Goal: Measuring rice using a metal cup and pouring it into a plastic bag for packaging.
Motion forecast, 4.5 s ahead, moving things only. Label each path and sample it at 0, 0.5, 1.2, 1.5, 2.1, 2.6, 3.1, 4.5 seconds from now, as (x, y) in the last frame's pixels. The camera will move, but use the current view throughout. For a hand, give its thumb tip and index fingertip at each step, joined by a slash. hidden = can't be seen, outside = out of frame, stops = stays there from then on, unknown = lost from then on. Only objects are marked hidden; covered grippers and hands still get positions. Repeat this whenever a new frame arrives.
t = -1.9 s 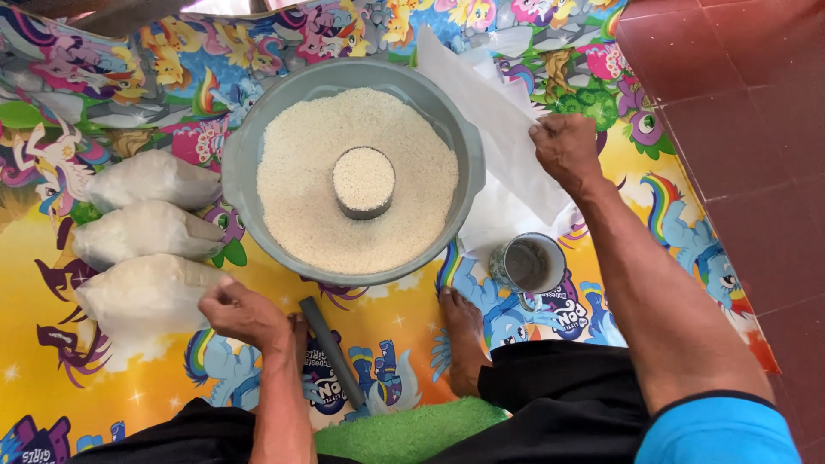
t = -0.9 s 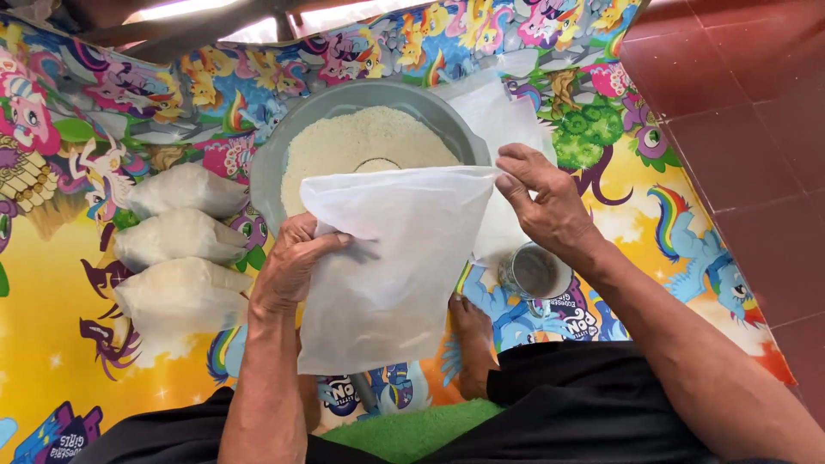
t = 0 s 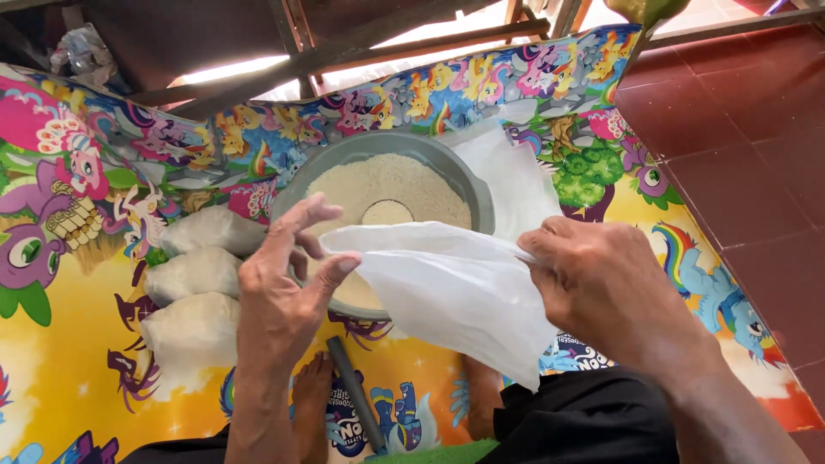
translucent white plastic bag: (451, 286) (464, 298) (415, 174) (407, 238) (375, 235) (366, 272) (339, 278) (306, 182)
left hand: (362, 262)/(328, 204) (384, 277)/(374, 251) (309, 200)/(317, 194) (346, 238)/(342, 242) (331, 268)/(342, 278) (288, 262)/(305, 262) (250, 270)/(266, 262) (232, 246)/(237, 226)
right hand: (537, 267)/(528, 263) (526, 282)/(526, 273) (515, 218)/(503, 203) (478, 240)/(469, 244) (418, 204)/(420, 190) (416, 234)/(431, 262) (403, 241)/(391, 246) (396, 232)/(390, 233)

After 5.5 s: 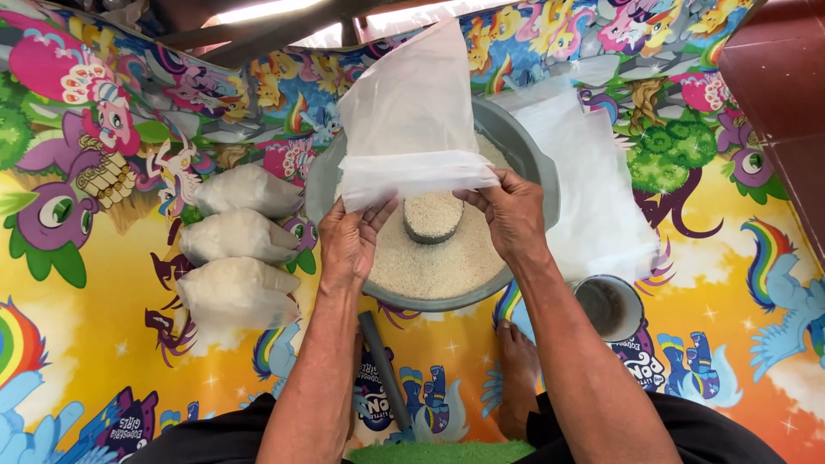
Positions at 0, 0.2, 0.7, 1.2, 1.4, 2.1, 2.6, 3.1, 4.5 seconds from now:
translucent white plastic bag: (410, 119) (397, 121) (415, 137) (424, 148) (419, 146) (381, 120) (392, 139) (388, 160) (400, 199)
dark metal measuring cup: (433, 217) (433, 217) (433, 217) (423, 202) (424, 199) (403, 198) (399, 267) (388, 282) (395, 234)
left hand: (363, 195)/(360, 183) (362, 179)/(368, 172) (392, 188)/(399, 182) (396, 205)/(407, 201) (394, 210)/(408, 211) (390, 195)/(397, 184) (400, 209)/(424, 205) (397, 214)/(427, 209) (400, 212)/(432, 208)
right hand: (476, 176)/(478, 175) (457, 169)/(457, 185) (455, 181)/(444, 201) (445, 245)/(449, 209) (422, 239)/(443, 205) (436, 221)/(441, 166) (465, 218)/(459, 181) (466, 214)/(454, 161) (468, 183)/(444, 139)

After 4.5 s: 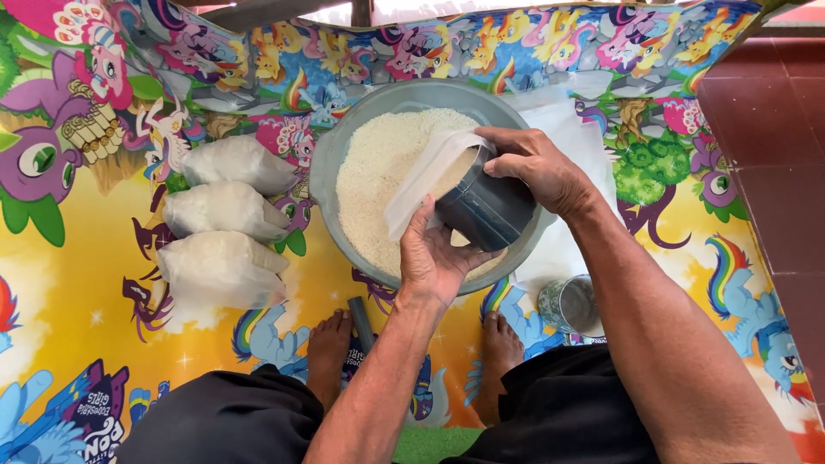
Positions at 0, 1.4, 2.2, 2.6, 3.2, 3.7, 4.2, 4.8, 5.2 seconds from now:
translucent white plastic bag: (420, 180) (436, 154) (434, 153) (433, 156) (422, 164) (414, 159) (407, 152) (433, 168) (434, 171)
dark metal measuring cup: (485, 201) (501, 166) (501, 155) (495, 156) (474, 166) (477, 145) (485, 135) (505, 138) (507, 140)
left hand: (422, 192)/(445, 193) (460, 197)/(466, 189) (436, 196)/(434, 220) (423, 158)/(414, 145) (427, 206)/(410, 179) (406, 187)/(386, 181) (435, 197)/(442, 184) (414, 165)/(394, 157) (398, 159)/(398, 171)
right hand: (495, 170)/(470, 126) (486, 130)/(515, 155) (484, 132)/(519, 144) (467, 136)/(504, 145) (451, 145)/(488, 161) (451, 131)/(486, 138) (459, 125)/(494, 127) (488, 127)/(507, 116) (489, 129)/(508, 123)

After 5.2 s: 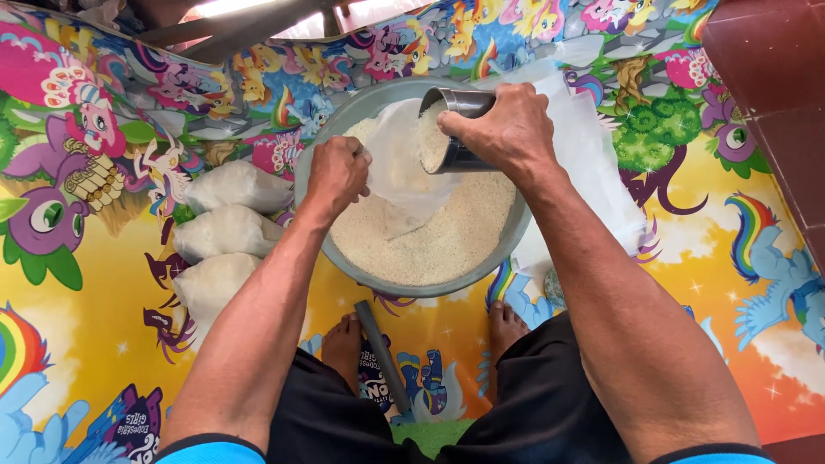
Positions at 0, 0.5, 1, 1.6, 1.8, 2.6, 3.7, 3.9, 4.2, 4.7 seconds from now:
dark metal measuring cup: (462, 130) (469, 109) (479, 104) (481, 97) (483, 98) (479, 91) (475, 81) stops
right hand: (446, 119)/(470, 109) (457, 98)/(490, 91) (461, 99)/(506, 81) (464, 94)/(509, 77) (468, 96)/(511, 71) (462, 93)/(505, 66) (454, 95)/(502, 60) (453, 93)/(500, 61) (455, 92)/(500, 59) (452, 93)/(500, 49)

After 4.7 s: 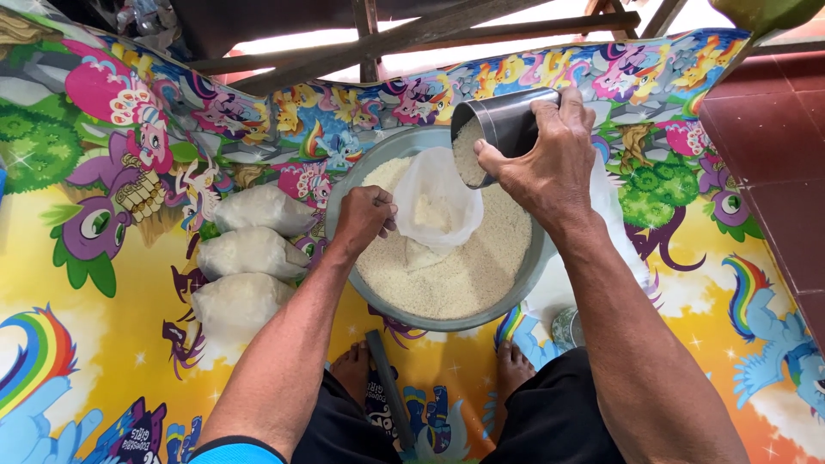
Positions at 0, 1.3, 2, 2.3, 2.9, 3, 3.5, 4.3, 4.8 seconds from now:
dark metal measuring cup: (503, 133) (500, 129) (499, 128) (502, 125) (499, 123) (499, 124) (504, 120) stops
right hand: (482, 147)/(527, 113) (478, 144)/(525, 110) (477, 143)/(521, 103) (479, 143)/(524, 101) (475, 145)/(518, 101) (475, 145)/(519, 102) (478, 141)/(525, 99) stops

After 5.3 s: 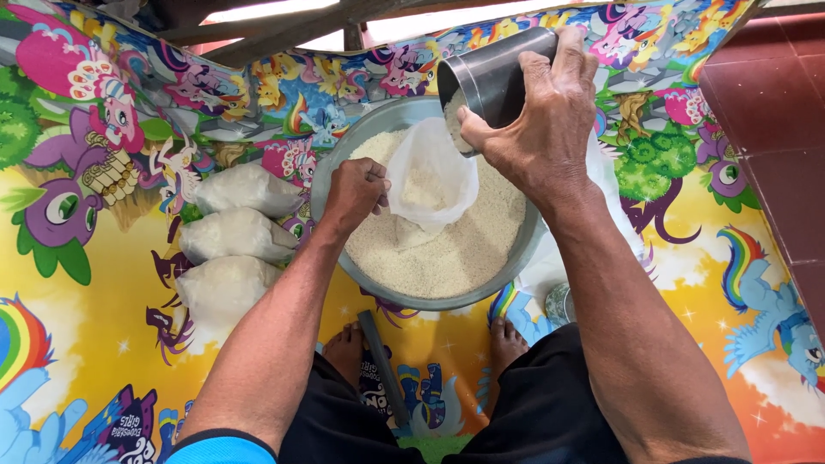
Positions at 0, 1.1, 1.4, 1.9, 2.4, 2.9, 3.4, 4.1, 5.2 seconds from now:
dark metal measuring cup: (495, 81) (496, 75) (492, 74) (495, 71) (493, 71) (487, 73) (489, 74) (482, 74) (477, 75)
right hand: (466, 108)/(516, 56) (465, 107)/(517, 54) (462, 109)/(512, 54) (465, 105)/(515, 51) (461, 104)/(511, 49) (455, 106)/(503, 50) (458, 103)/(507, 54) (450, 104)/(499, 54) (449, 107)/(494, 43)

